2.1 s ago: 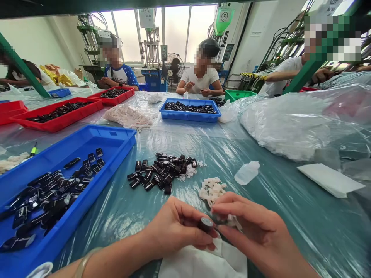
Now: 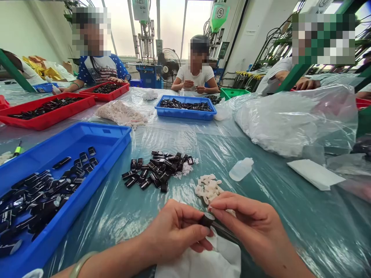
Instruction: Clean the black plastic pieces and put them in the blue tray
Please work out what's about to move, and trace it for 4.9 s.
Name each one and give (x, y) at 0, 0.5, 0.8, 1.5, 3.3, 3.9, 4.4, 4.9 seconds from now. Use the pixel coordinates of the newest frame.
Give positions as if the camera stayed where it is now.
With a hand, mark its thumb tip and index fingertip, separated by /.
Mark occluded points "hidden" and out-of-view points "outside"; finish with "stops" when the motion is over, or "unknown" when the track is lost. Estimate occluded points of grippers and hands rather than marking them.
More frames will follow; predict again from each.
black plastic piece: (206, 220) (205, 220) (205, 220) (202, 216) (191, 195) (167, 220) (175, 221) (198, 217)
folded white tissue: (315, 174) (315, 174) (315, 174) (315, 174) (315, 174) (315, 174) (315, 174) (325, 161)
left hand: (215, 229)/(218, 235) (215, 230)/(220, 235) (215, 228)/(221, 236) (210, 224)/(213, 237) (198, 201)/(198, 208) (175, 227)/(176, 236) (186, 228)/(188, 229) (217, 227)/(214, 228)
right hand: (214, 210)/(211, 217) (214, 216)/(208, 218) (213, 218)/(207, 220) (210, 215)/(203, 215) unknown

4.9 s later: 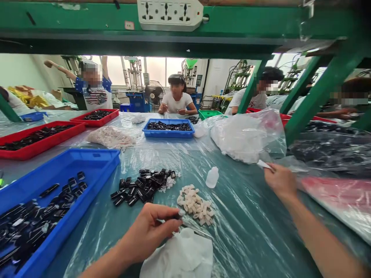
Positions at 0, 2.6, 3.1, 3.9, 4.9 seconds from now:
black plastic piece: (173, 218) (14, 229) hidden hidden hidden
left hand: (185, 220)/(187, 226) (29, 221)/(37, 224) (41, 214)/(51, 222) (128, 202)/(132, 205) (185, 209)/(182, 215)

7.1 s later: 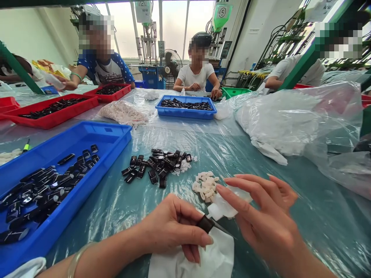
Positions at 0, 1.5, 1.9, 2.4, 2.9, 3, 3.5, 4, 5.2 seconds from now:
black plastic piece: (205, 225) (206, 228) (207, 230) (209, 233) (209, 233) (208, 233) (208, 231) (207, 231) (207, 236)
small translucent squeeze bottle: (227, 204) (232, 209) (232, 210) (231, 210) (230, 211) (230, 211) (231, 209) (231, 210) (228, 209)
left hand: (214, 240)/(209, 244) (213, 243)/(210, 247) (214, 244)/(210, 250) (215, 248)/(210, 255) (214, 248)/(210, 252) (214, 248)/(210, 252) (214, 246)/(209, 253) (214, 246)/(209, 252) (216, 250)/(208, 257)
right hand: (244, 195)/(218, 192) (241, 199)/(220, 202) (241, 201)/(221, 205) (239, 198)/(218, 201) (234, 198)/(219, 203) (234, 198)/(219, 203) (234, 197)/(220, 204) (236, 200)/(220, 205) (236, 203)/(216, 205)

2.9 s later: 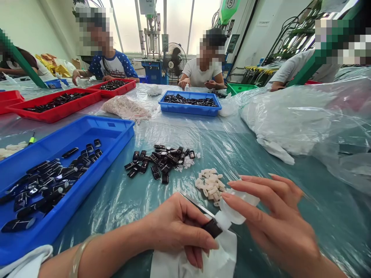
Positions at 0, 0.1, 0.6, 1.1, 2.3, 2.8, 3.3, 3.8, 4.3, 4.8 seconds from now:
black plastic piece: (212, 229) (212, 229) (212, 227) (211, 228) (210, 232) (205, 215) (191, 192) (193, 193) (203, 206) (208, 217)
small translucent squeeze bottle: (236, 208) (236, 208) (237, 207) (237, 207) (234, 207) (245, 169) (250, 165) (256, 161) stops
small white plastic insert: hidden hidden hidden hidden hidden hidden hidden (237, 204) (222, 199) (213, 208)
left hand: (218, 245)/(213, 248) (218, 245)/(214, 248) (218, 243)/(213, 249) (217, 242)/(212, 248) (220, 247)/(211, 253) (215, 236)/(212, 232) (206, 201)/(203, 202) (201, 201)/(203, 200) (210, 214)/(214, 212) (216, 226)/(219, 231)
right hand: (240, 195)/(223, 200) (239, 196)/(224, 201) (240, 195)/(224, 201) (242, 198)/(225, 202) (241, 201)/(220, 202) (244, 171)/(242, 160) unknown

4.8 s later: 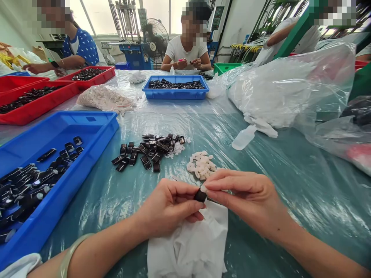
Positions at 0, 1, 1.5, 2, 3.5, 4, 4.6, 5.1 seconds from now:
left hand: (208, 203)/(211, 207) (199, 207)/(204, 218) (202, 208)/(208, 213) (200, 205)/(203, 209) (199, 203)/(201, 208) (203, 204)/(207, 206) (200, 202)/(206, 206) (199, 203)/(205, 209)
right hand: (210, 191)/(206, 193) (210, 197)/(203, 207) (209, 197)/(201, 202) (179, 153)/(180, 154) (193, 161)/(195, 169) (204, 184)/(204, 193) (204, 192)/(195, 189) (203, 190)/(196, 192)

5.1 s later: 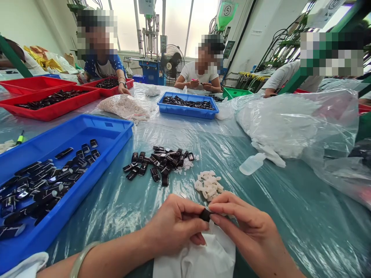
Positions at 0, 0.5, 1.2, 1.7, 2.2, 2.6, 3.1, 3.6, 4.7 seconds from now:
black plastic piece: (205, 215) (202, 209) (199, 207) hidden hidden hidden hidden hidden hidden
black plastic piece: hidden hidden hidden hidden hidden hidden (195, 216) (202, 220) (197, 207)
left hand: (208, 225)/(214, 233) (211, 210)/(214, 216) (201, 191)/(210, 213) unknown
right hand: (213, 213)/(207, 214) (218, 208)/(212, 195) (219, 196)/(210, 191) (219, 193)/(211, 188) (219, 195)/(209, 187) (218, 197)/(211, 190) (212, 225)/(201, 212) (206, 228)/(205, 213) (253, 164)/(279, 151)

